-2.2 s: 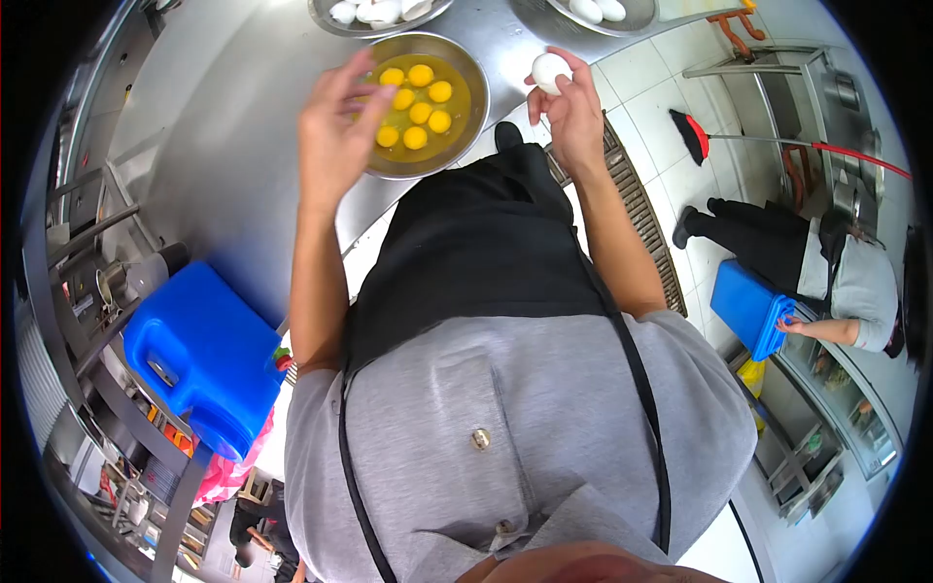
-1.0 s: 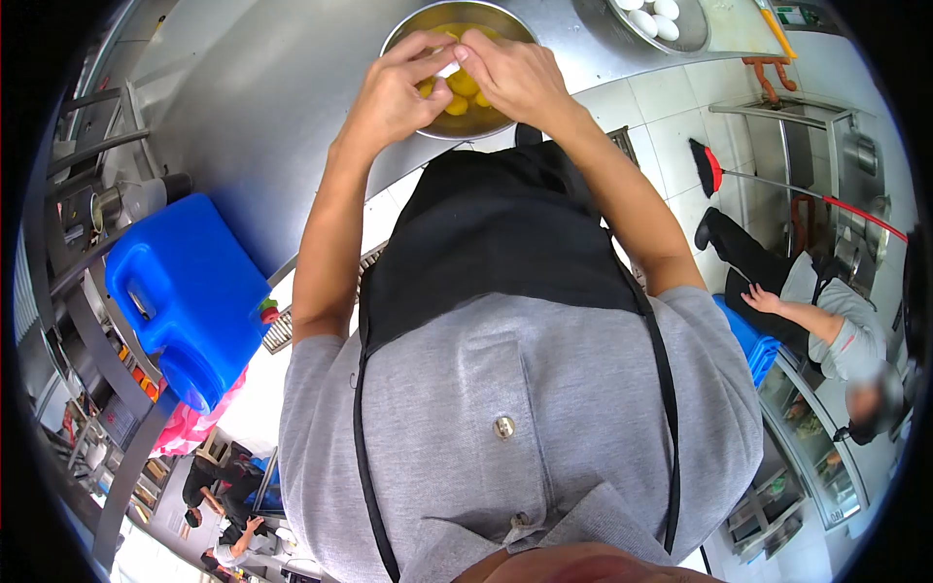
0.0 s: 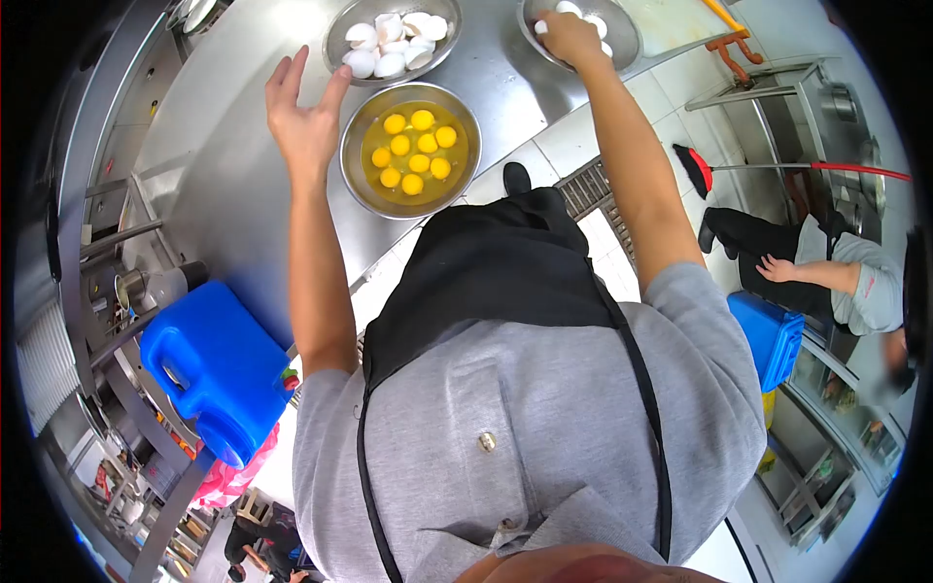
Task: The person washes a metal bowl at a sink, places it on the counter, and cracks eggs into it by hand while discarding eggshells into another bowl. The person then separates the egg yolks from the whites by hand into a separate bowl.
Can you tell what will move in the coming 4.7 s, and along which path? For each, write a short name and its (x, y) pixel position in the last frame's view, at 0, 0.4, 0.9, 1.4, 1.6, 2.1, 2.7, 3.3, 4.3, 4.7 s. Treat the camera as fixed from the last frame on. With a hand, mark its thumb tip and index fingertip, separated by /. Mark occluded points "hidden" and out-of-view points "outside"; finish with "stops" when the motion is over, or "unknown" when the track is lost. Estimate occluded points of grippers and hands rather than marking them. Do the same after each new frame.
white egg: (544, 26) (578, 105) (543, 125) (414, 128) (404, 138) (404, 138) (402, 138) (403, 135) (376, 35) hidden
left hand: (348, 70)/(308, 49) (317, 104)/(296, 93) (364, 113)/(352, 95) (418, 142)/(415, 111) (410, 146)/(405, 118) (404, 149)/(403, 122) (405, 147)/(400, 119) (403, 147)/(394, 121) (404, 50)/(380, 13) (359, 60)/(322, 35)
right hand: (546, 35)/(544, 23) (559, 99)/(569, 84) (534, 128)/(548, 103) (423, 100)/(421, 117) (410, 109)/(415, 125) (404, 115)/(409, 125) (399, 116)/(404, 125) (413, 141)/(406, 120) (515, 40)/(514, 20) (550, 24)/(554, 7)

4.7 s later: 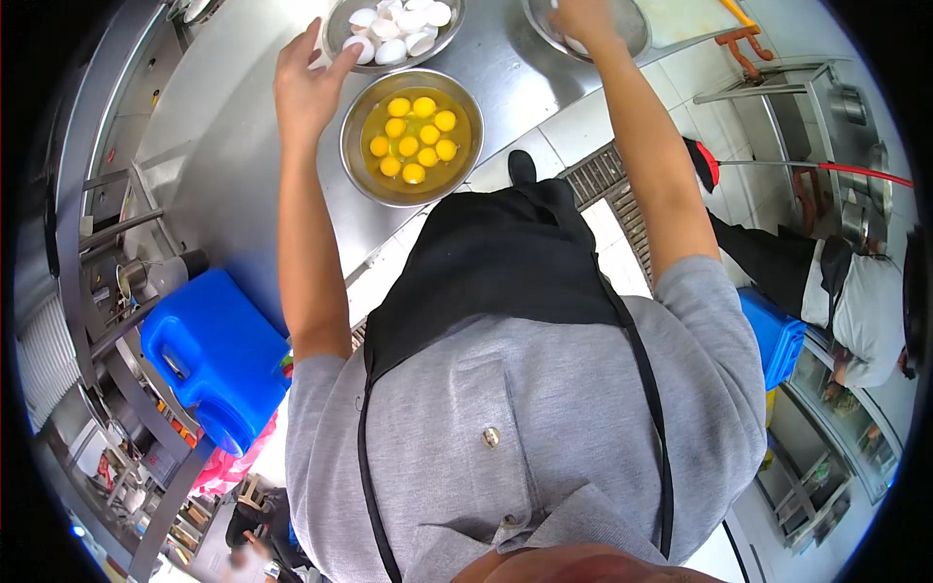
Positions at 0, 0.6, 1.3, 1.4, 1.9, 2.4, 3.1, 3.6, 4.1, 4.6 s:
white egg: hidden (556, 109) (406, 119) (405, 120) (392, 110) (384, 6) hidden hidden hidden hidden
white egg: hidden hidden hidden hidden hidden hidden (569, 105) (538, 111) (414, 114) (410, 115)
left hand: (357, 47)/(320, 23) (351, 88)/(325, 64) (405, 135)/(404, 102) (403, 136)/(403, 102) (390, 125)/(396, 91) (400, 24)/outside (348, 88)/(307, 66) (385, 104)/(362, 66) (418, 129)/(417, 92) (415, 124)/(409, 97)
right hand: (557, 12)/outside (546, 116)/(557, 91) (406, 97)/(415, 102) (406, 99)/(415, 103) (398, 100)/(401, 80) (570, 3)/outside (550, 115)/(567, 86) (540, 114)/(533, 102) (424, 81)/(425, 90) (418, 88)/(417, 95)

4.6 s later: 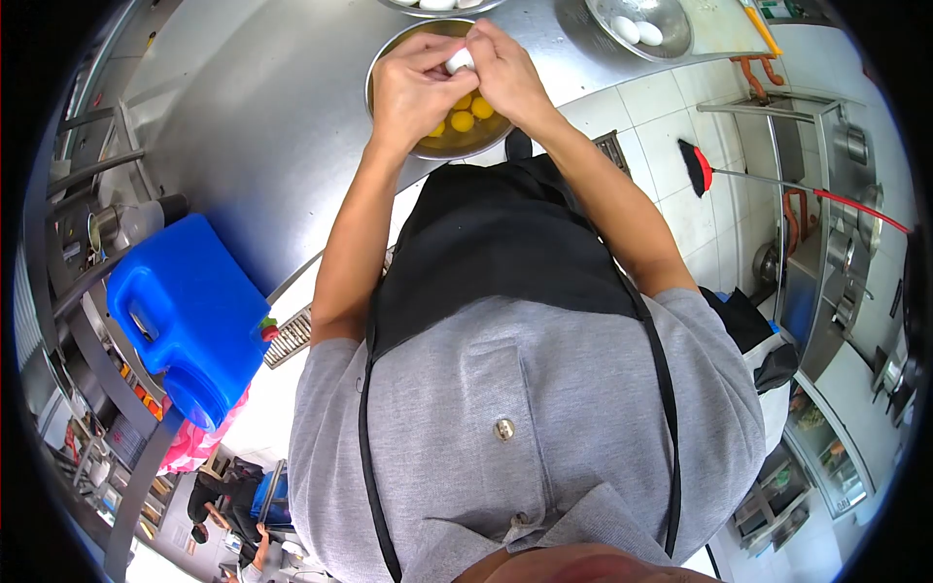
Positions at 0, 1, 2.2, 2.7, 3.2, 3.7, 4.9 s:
white egg: (461, 61) (453, 56) (472, 10) hidden hidden hidden hidden
white egg: (625, 29) (625, 29) (625, 29) (622, 23) (622, 67) (557, 65) (448, 58)
left hand: (467, 71)/(465, 42) (455, 67)/(445, 40) (460, 28)/outside outside outside (541, 71)/(538, 25) (459, 68)/(455, 44)
right hand: (478, 35)/(469, 44) (458, 66)/(454, 46) (492, 26)/outside (628, 28)/(626, 9) (606, 72)/(631, 50) (577, 53)/(547, 51) (464, 35)/(466, 59)

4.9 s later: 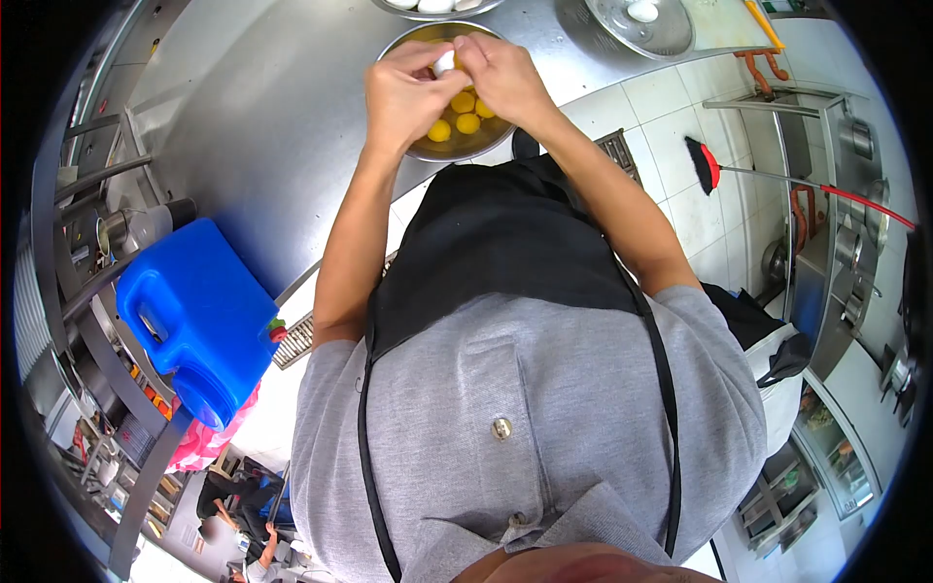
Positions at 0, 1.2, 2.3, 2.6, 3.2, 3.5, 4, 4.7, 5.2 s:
shallow steel eggshell bowl: (437, 4) (437, 4) (437, 4) (437, 4) (437, 4) (437, 4) (437, 4) (437, 4) outside
shiny steel mixing bowl: (639, 20) (639, 20) (639, 20) (639, 20) (639, 20) (639, 20) (639, 20) (639, 20) outside
white egg: (643, 10) (641, 9) (606, 77) (509, 63) (461, 66) (442, 67) (483, 19) hidden hidden
left hand: (457, 71)/(452, 46) outside (447, 49)/(436, 3) (513, 78)/(522, 38) (467, 74)/(472, 46) (439, 77)/(457, 52) (476, 35)/(480, 2) (368, 59)/(345, 47) (382, 3)/(375, 12)
right hand: (461, 38)/(465, 61) (641, 12)/outside (616, 79)/(606, 64) (537, 38)/(509, 49) (475, 40)/(474, 57) (449, 60)/(470, 53) (498, 22)/outside (677, 75)/(668, 73) (686, 40)/(685, 36)

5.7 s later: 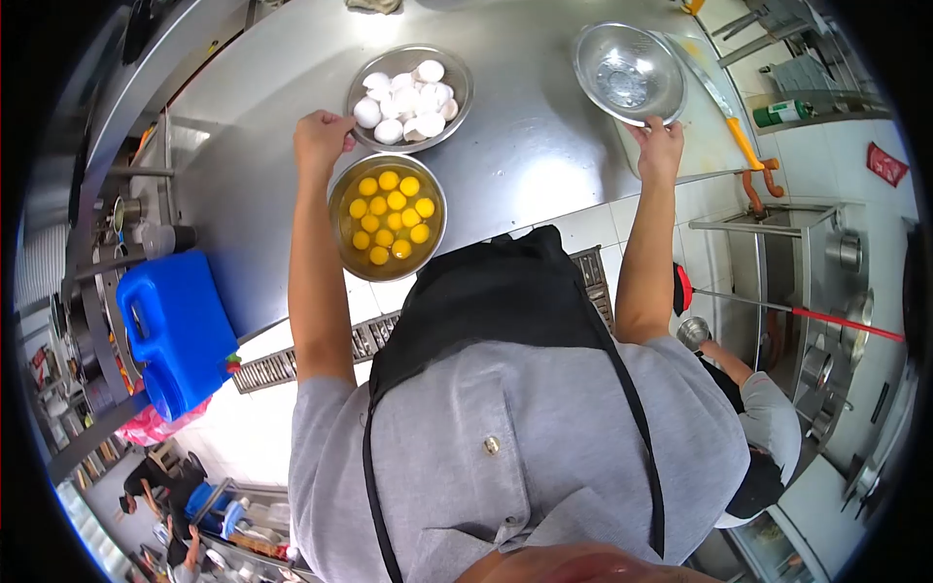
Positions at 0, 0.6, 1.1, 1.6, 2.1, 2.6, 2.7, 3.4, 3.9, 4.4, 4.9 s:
shallow steel eggshell bowl: (410, 98) (440, 88) (398, 51) (344, 72) (430, 85) (436, 83) (436, 82) (452, 72) (440, 48) (293, 420) (318, 486)
shiny steel mixing bowl: (630, 73) (652, 92) (619, 77) (444, 85) hidden hidden hidden hidden hidden hidden hidden
left hand: (352, 119)/(347, 125) (386, 94)/(379, 104) (336, 62)/(337, 68) (284, 101)/(282, 108) (372, 98)/(358, 94) (387, 103)/(378, 104) (385, 105)/(376, 105) (312, 284)/(301, 282) (340, 379)/(333, 375) (460, 460)/(464, 458) (523, 450)/(528, 448)
right hand: (648, 115)/(653, 115) (665, 132)/(670, 138) (649, 125)/(655, 125) (507, 92)/(525, 87) (521, 126)/(526, 123) (499, 79)/(502, 79) (493, 69)/(502, 68) (496, 49)/(512, 55) (498, 27)/(502, 26) (280, 395)/(266, 384) (320, 480)/(317, 482)

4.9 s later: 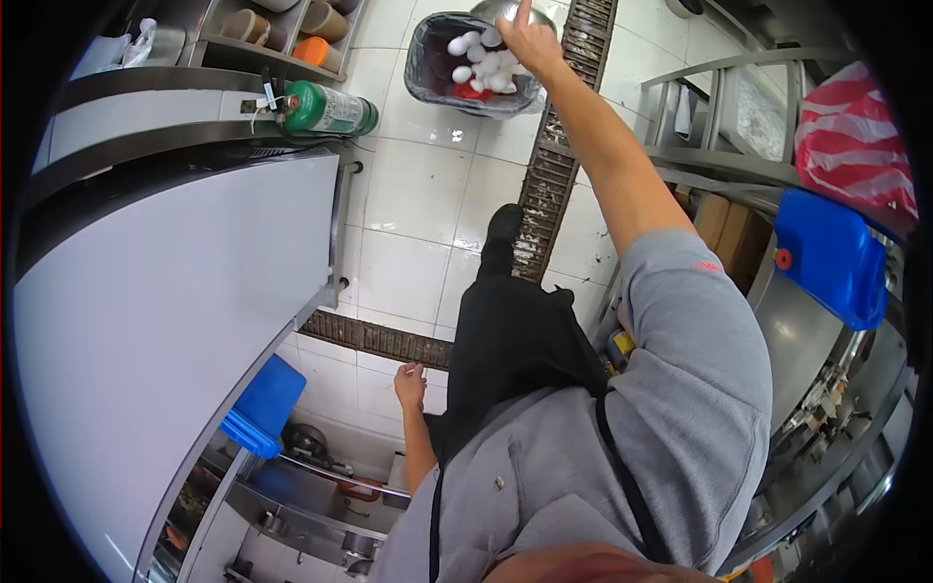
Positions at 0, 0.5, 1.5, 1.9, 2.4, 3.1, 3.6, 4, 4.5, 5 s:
steel bowl of cracked eggs: (700, 449) (700, 449) (700, 449) (700, 450) (700, 451) (701, 451) (702, 443) (718, 424) (730, 412) (732, 414)
shallow steel eggshell bowl: (513, 23) (560, 52) (707, 477) (685, 490) (668, 530) stops
small steel bowl: (734, 483) (734, 483) (734, 483) (734, 483) (734, 483) (708, 496) (689, 503) (702, 496) (720, 468) (720, 468)
left hand: (420, 362)/(418, 362) (409, 312)/(403, 308) (709, 435)/(707, 426) (709, 442)/(708, 437) (708, 443)/(706, 440) (711, 442)/(711, 438) (717, 433)/(717, 429) (734, 411)/(736, 406) (744, 398)/(744, 393) (743, 404)/(741, 397)
right hand: (517, 33)/(515, 24) (592, 75)/(595, 67) (686, 490)/(680, 488) (669, 505)/(667, 503) (695, 504)/(693, 505) (695, 490)/(693, 492) (683, 510)/(681, 510) (685, 498)/(686, 500) (718, 474)/(721, 467) (733, 429)/(718, 418)

